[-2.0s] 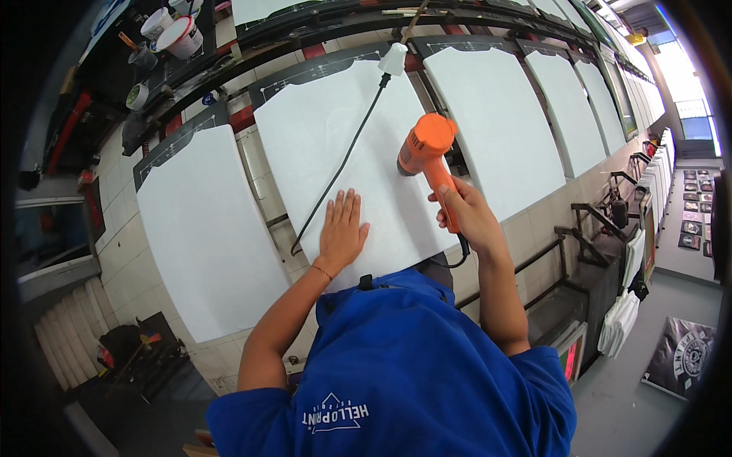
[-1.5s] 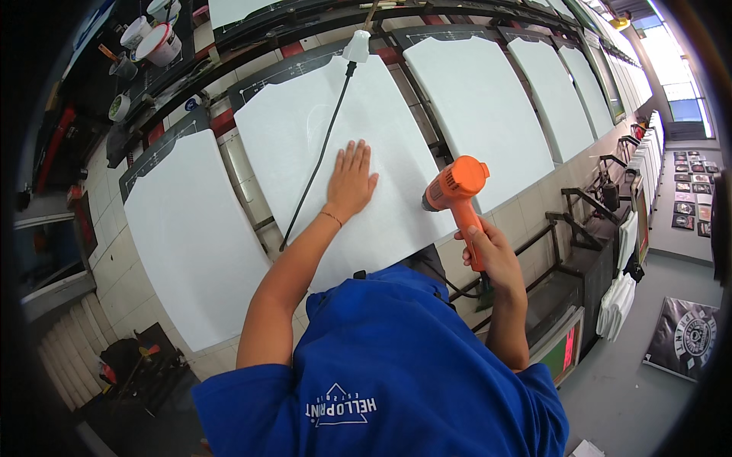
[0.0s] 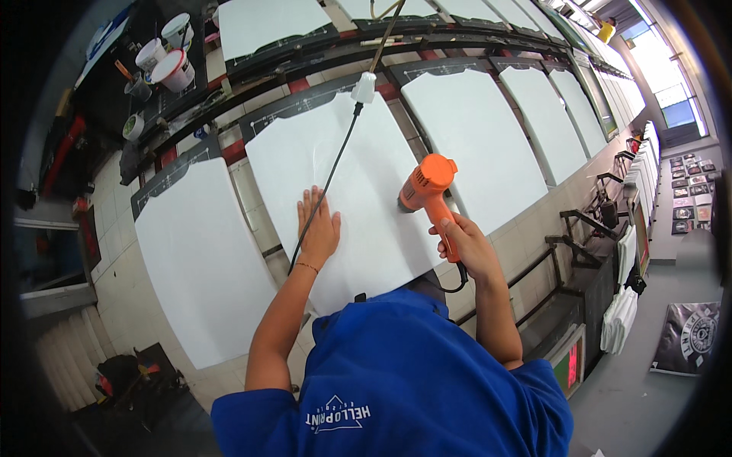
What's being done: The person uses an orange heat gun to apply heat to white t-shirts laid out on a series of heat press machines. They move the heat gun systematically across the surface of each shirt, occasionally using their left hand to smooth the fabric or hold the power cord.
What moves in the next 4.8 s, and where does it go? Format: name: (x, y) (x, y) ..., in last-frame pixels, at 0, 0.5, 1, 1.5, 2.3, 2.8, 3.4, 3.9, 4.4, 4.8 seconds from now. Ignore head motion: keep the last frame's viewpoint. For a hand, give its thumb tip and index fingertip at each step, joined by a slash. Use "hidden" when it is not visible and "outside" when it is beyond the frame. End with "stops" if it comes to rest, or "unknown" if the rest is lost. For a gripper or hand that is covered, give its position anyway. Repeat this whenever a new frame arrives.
orange heat gun: (431, 191) (410, 151) (412, 197) (518, 201) (562, 144) (511, 68) (478, 71) (487, 85) (480, 78) (480, 81)
black power cord with white plug: (332, 176) (332, 176) (339, 166) (335, 206) (350, 223) (351, 209) (366, 218) stops
left hand: (335, 214)/(320, 191) (338, 243)/(318, 223) (300, 244)/(283, 225) (314, 282)/(306, 283) (329, 297)/(316, 310) (339, 289)/(328, 303) stops
right hand: (443, 217)/(433, 216) (412, 185)/(405, 185) (426, 235)/(414, 224) (522, 243)/(506, 227) (576, 181)/(563, 175) (528, 87)/(520, 95) (497, 91)/(493, 97) (511, 105)/(506, 110) (502, 98)/(500, 105) unknown

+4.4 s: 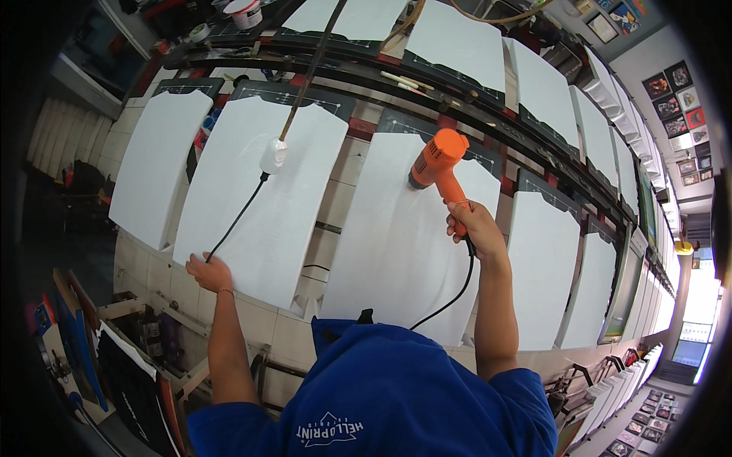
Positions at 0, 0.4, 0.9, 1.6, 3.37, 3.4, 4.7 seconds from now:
orange heat gun: (441, 165) (437, 167) (431, 170) (418, 176) (424, 152) (426, 153) (409, 196)

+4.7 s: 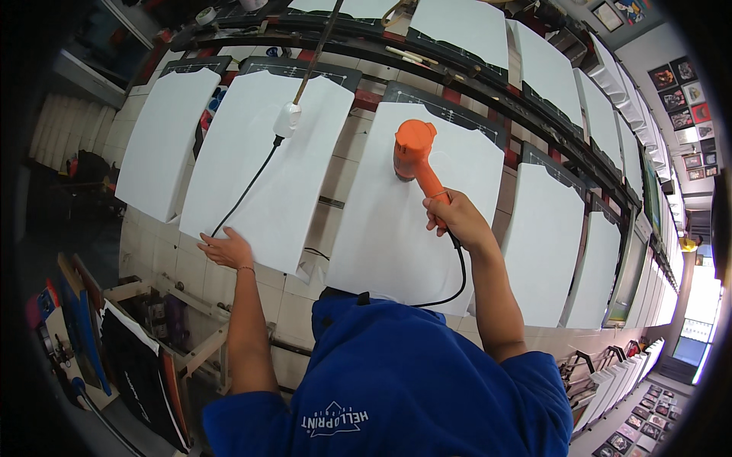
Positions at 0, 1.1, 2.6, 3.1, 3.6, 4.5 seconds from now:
orange heat gun: (415, 155) (446, 149) (462, 144) (476, 147) (484, 159) (488, 140)
right hand: (427, 200)/(429, 206) (453, 191)/(454, 197) (467, 182)/(465, 190) (478, 183)/(476, 192) (482, 197)/(481, 204) (485, 175)/(481, 183)

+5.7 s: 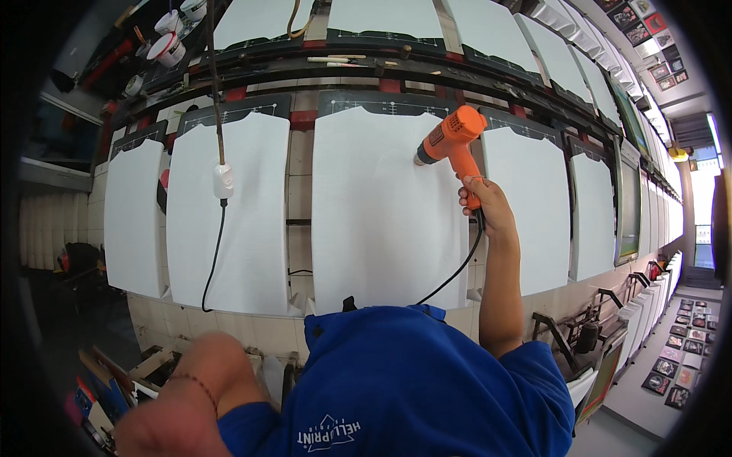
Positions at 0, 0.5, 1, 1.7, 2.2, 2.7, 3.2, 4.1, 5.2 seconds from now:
orange heat gun: (455, 141) (460, 149) (469, 155) (463, 168) (466, 176) (475, 188) (463, 182) (371, 185) (368, 191)
right hand: (465, 175)/(461, 182) (462, 185)/(462, 193) (468, 193)/(465, 199) (462, 208)/(458, 211) (465, 215)/(464, 221) (475, 230)/(474, 235) (466, 224)/(462, 225) (393, 229)/(396, 233) (384, 243)/(389, 244)

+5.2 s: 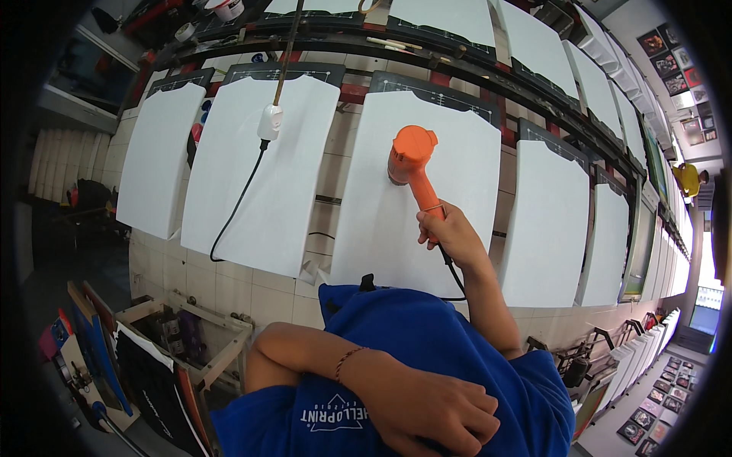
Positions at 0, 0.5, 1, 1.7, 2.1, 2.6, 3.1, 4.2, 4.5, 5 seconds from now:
orange heat gun: (413, 162) (464, 180) (462, 176) (513, 198) (419, 176) (479, 194) (462, 190) (509, 216) (503, 195) (505, 217)
left hand: outside (414, 412)/(429, 399) (226, 215)/(221, 212) (219, 237)/(206, 237) stops
right hand: (419, 215)/(422, 219) (470, 226)/(468, 232) (462, 224)/(458, 229) (505, 235)/(498, 238) (426, 225)/(422, 230) (479, 239)/(473, 241) (462, 236)/(457, 240) (506, 254)/(498, 257) (501, 234)/(493, 240) (501, 257)/(494, 261)

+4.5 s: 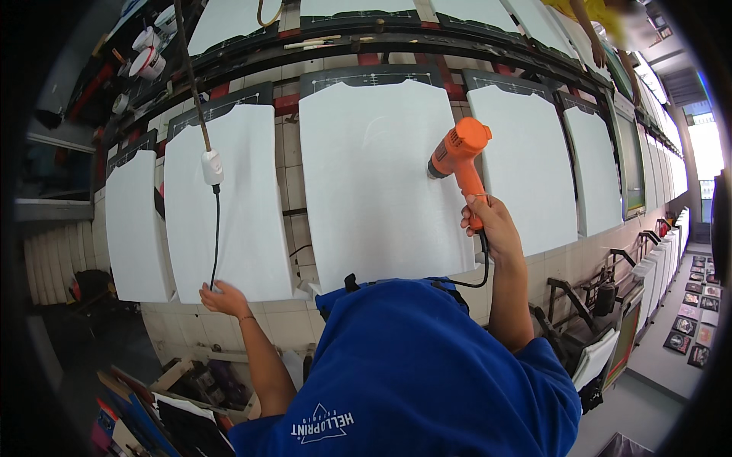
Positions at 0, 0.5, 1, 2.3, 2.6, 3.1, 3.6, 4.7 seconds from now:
orange heat gun: (461, 154) (470, 176) (423, 171) (352, 197) (381, 195) (477, 192) (353, 201) (470, 198)
left hand: (215, 281)/(204, 285) (215, 281)/(204, 284) (211, 284)/(198, 287) (211, 283)/(198, 287) (206, 278)/(190, 279) (223, 276)/(204, 278) (223, 275)/(210, 279) (222, 275)/(210, 279)
right hand: (470, 196)/(466, 203) (478, 219)/(474, 224) (430, 218)/(428, 224) (372, 246)/(372, 248) (397, 242)/(396, 244) (478, 231)/(472, 234) (379, 247)/(380, 249) (482, 237)/(478, 243)

